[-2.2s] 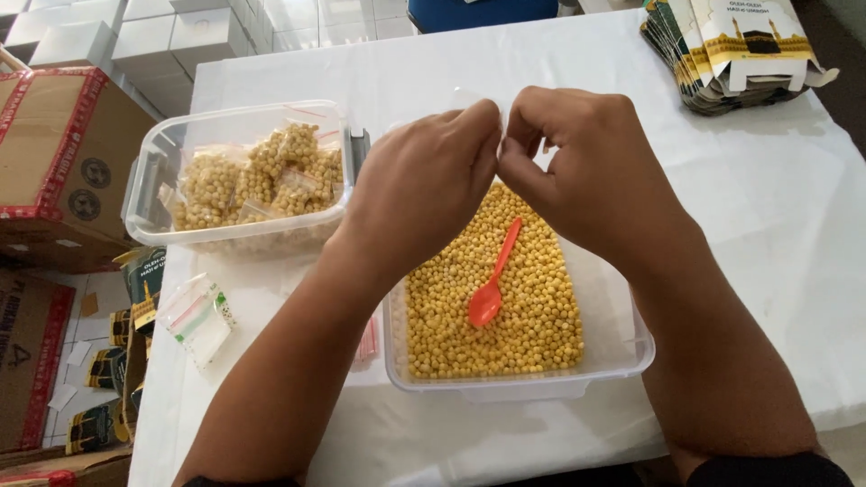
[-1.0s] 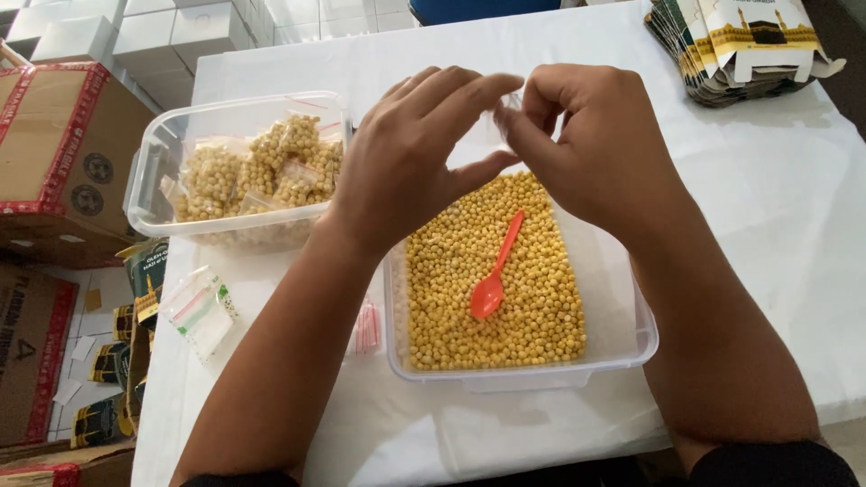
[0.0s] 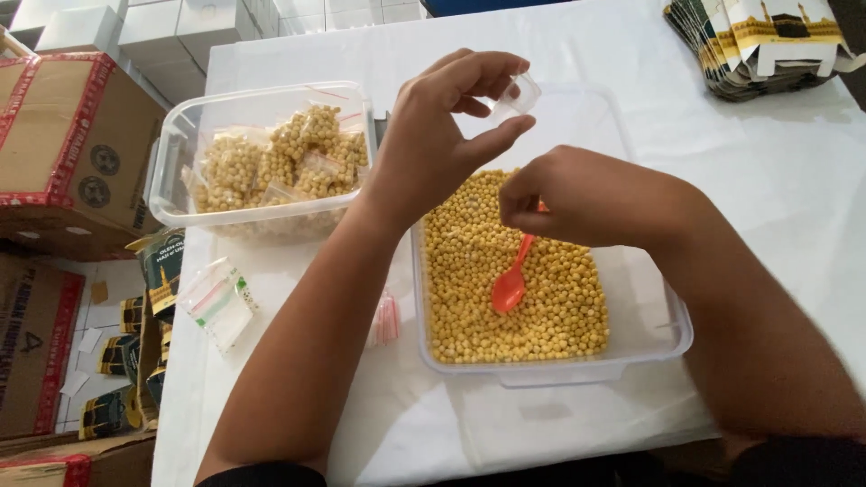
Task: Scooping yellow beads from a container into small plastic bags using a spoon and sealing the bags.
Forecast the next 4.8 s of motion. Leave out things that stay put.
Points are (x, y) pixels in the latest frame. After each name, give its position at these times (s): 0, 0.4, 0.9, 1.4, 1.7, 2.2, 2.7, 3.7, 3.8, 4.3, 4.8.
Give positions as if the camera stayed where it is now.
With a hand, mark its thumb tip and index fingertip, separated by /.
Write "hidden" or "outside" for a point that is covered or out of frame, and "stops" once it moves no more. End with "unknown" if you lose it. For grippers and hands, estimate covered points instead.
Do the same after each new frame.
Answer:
orange plastic spoon: (516, 275) (514, 287) (508, 295) (486, 300) (510, 275) (611, 159) (608, 127) (510, 303) (511, 292) (570, 211) (623, 130)
small clear zip bag: (514, 99) (520, 112) (519, 117) (523, 119) (523, 128) (519, 150) (518, 153) (518, 105) (519, 103) (525, 120) (519, 152)
left hand: (526, 122)/(526, 71) (534, 135)/(532, 86) (531, 145)/(534, 85) (530, 139)/(536, 99) (528, 150)/(538, 112) (529, 174)/(542, 129) (535, 178)/(542, 138) (531, 116)/(522, 86) (533, 114)/(520, 81) (539, 139)/(526, 107) (532, 174)/(543, 136)
right hand: (518, 218)/(528, 242) (543, 246)/(552, 259) (540, 264)/(550, 275) (511, 280)/(527, 291) (536, 251)/(546, 269) (661, 148)/(653, 152) (660, 108)/(656, 117) (535, 284)/(560, 300) (537, 273)/(563, 284) (595, 200)/(589, 208) (657, 118)/(658, 121)

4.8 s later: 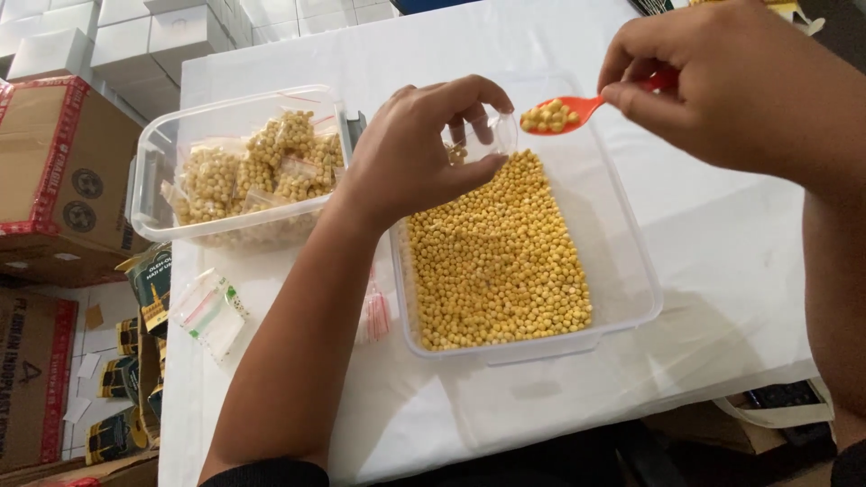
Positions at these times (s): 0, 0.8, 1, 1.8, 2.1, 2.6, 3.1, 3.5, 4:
orange plastic spoon: (579, 108) (565, 123) (564, 112) (487, 295) (504, 252) (548, 184) (568, 117) (566, 128) (558, 129)
small clear zip bag: (483, 138) (486, 146) (486, 144) (477, 94) (478, 95) (483, 123) (483, 144) (482, 150) (487, 154)
left hand: (498, 158)/(504, 120) (500, 165)/(507, 126) (498, 160)/(507, 125) (490, 107)/(478, 66) (489, 108)/(482, 67) (493, 137)/(498, 103) (502, 158)/(512, 120) (497, 166)/(509, 127) (496, 169)/(513, 130)
right hand: (611, 95)/(614, 98) (599, 105)/(602, 113) (595, 97)/(609, 102) (509, 275)/(533, 287) (535, 229)/(553, 250) (584, 175)/(574, 178) (609, 104)/(607, 108) (606, 112)/(604, 118) (595, 115)/(598, 119)

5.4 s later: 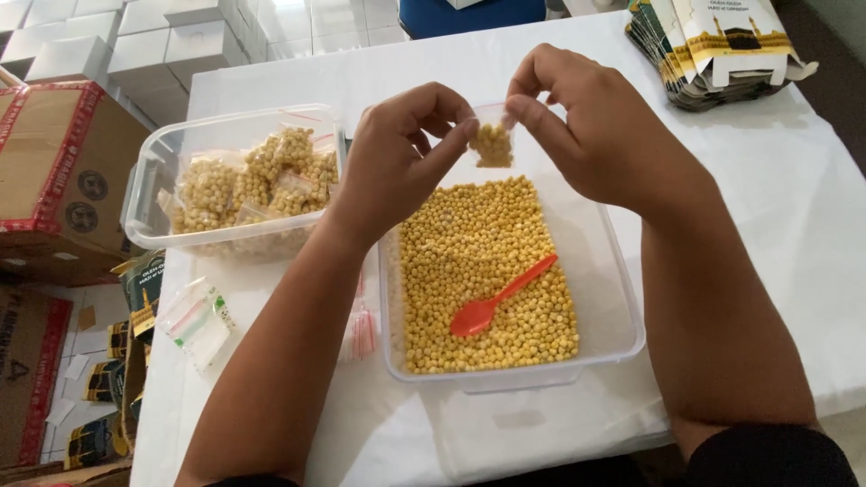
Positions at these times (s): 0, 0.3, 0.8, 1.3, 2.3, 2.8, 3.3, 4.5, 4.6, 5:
small clear zip bag: (492, 138) (486, 145) (490, 161) (449, 123) hidden hidden hidden hidden hidden hidden
small clear zip bag: hidden hidden hidden hidden (329, 284) (329, 289) (315, 292) (475, 136) (478, 157) (464, 154)
left hand: (473, 122)/(469, 132) (475, 121)/(466, 132) (479, 135)/(471, 146) (463, 142)/(438, 87) (318, 327)/(321, 305) (296, 302)/(295, 309) (305, 305)/(249, 305) (480, 142)/(449, 168) (485, 145)/(454, 174) (467, 130)/(456, 157)
right hand: (514, 102)/(519, 110) (508, 119)/(516, 119) (499, 140)/(505, 139) (485, 103)/(504, 109) (458, 173)/(475, 178) (460, 180)/(474, 184) (461, 187)/(477, 189) (475, 143)/(491, 155) (466, 150)/(480, 159) (462, 143)/(472, 152)

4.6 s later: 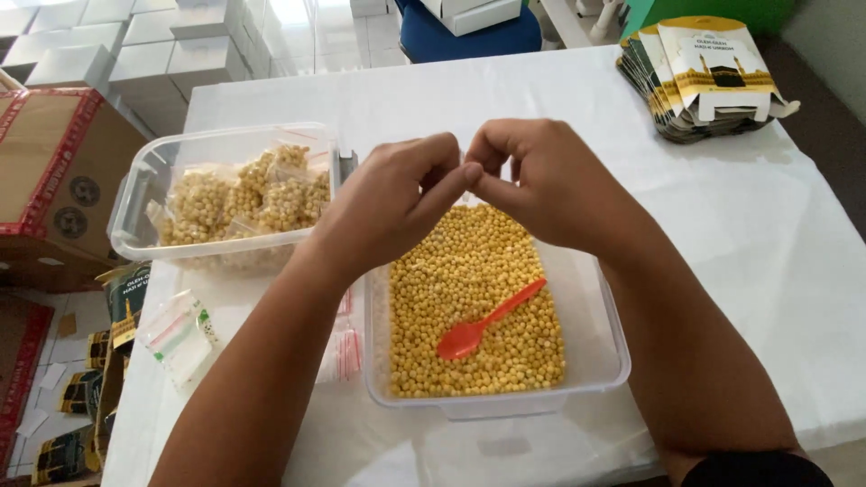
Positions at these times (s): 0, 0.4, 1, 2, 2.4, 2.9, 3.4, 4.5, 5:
orange plastic spoon: (480, 325) (480, 325) (480, 325) (480, 325) (480, 325) (480, 325) (473, 332) (466, 311) (480, 300)
small clear zip bag: (470, 183) (456, 179) (462, 182) (471, 164) (472, 166) (465, 168) (462, 190) stops
left hand: (477, 172)/(445, 199) (459, 157)/(448, 182) (458, 165)/(446, 190) (486, 190)/(473, 144) (480, 178)/(477, 148) (473, 189)/(464, 161) (479, 202)/(468, 179) stops
right hand: (458, 176)/(472, 185) (454, 168)/(464, 178) (461, 175)/(469, 183) (455, 162)/(488, 133) (472, 162)/(480, 140) (480, 256)/(511, 266) (504, 305)/(514, 306) (490, 288)/(520, 292) (499, 278)/(532, 281)

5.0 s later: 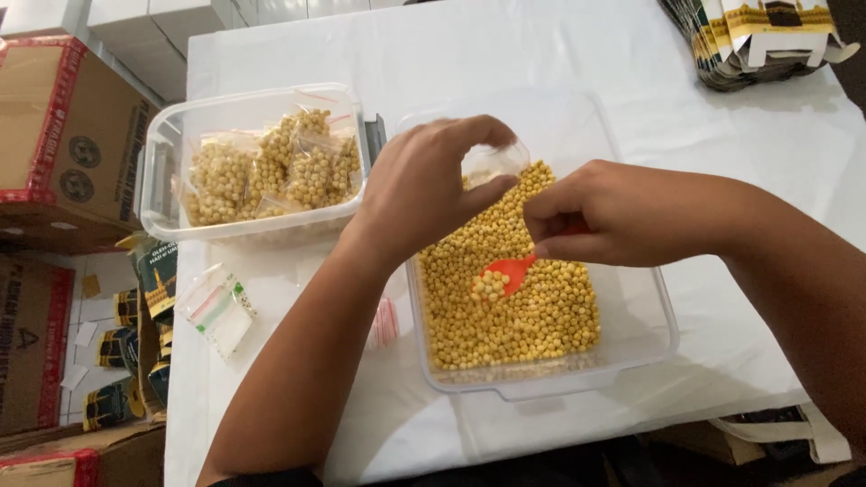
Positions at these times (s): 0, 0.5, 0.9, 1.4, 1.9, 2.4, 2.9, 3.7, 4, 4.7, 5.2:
orange plastic spoon: (516, 271) (602, 143) (586, 146) (526, 247) (501, 290) (580, 181) (603, 134) (599, 146) (511, 325) (553, 266) (523, 303)
small clear zip bag: (495, 161) (498, 173) (496, 176) (502, 130) (486, 107) (494, 132) (504, 166) (504, 123) (498, 116) (494, 139) (491, 147)
left hand: (514, 177)/(509, 144) (520, 191)/(515, 150) (519, 192)/(518, 147) (512, 142)/(501, 124) (496, 117)/(486, 93) (513, 146)/(497, 121) (534, 176)/(520, 143) (516, 135)/(496, 123) (514, 132)/(501, 114) (520, 149)/(510, 120) (519, 158)/(514, 131)
right hand: (538, 251)/(573, 253) (639, 131)/(652, 139) (619, 129)/(653, 141) (558, 235)/(560, 246) (533, 271)/(561, 278) (617, 170)/(628, 178) (637, 119)/(651, 121) (652, 140)/(663, 137) (544, 289)/(548, 309) (574, 244)/(596, 256) (550, 275)/(542, 287)

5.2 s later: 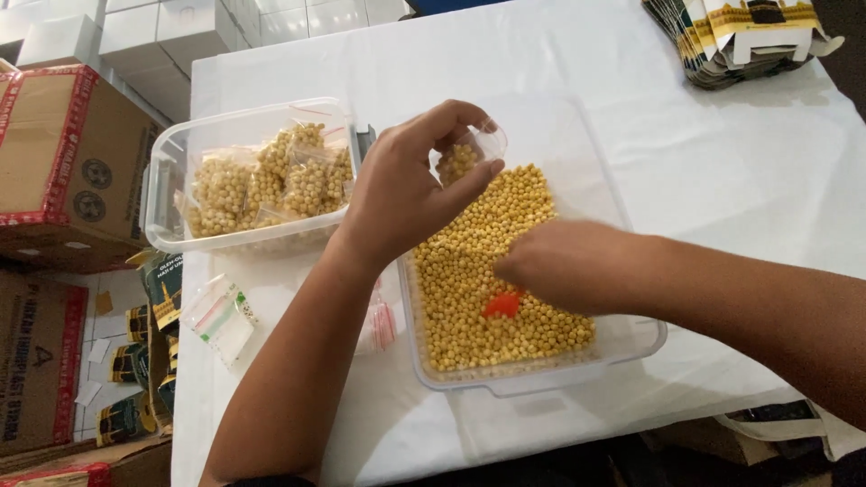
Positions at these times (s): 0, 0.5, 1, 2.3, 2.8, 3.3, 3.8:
orange plastic spoon: (505, 303) (503, 293) (568, 181) (494, 311) stops
small clear zip bag: (470, 154) (475, 148) (470, 170) (469, 132) (473, 142) (478, 147) (480, 156)
left hand: (497, 164)/(490, 138) (495, 162)/(485, 135) (500, 176)/(495, 142) (489, 142)/(465, 129) (505, 160)/(462, 138) (492, 144)/(471, 136) (466, 128)/(463, 147)
right hand: (538, 277)/(531, 289) (535, 269)/(553, 286) (627, 166)/(613, 176) (500, 294)/(520, 294) (512, 130)/(519, 134) (499, 119)/(504, 124) (497, 123)/(497, 131)

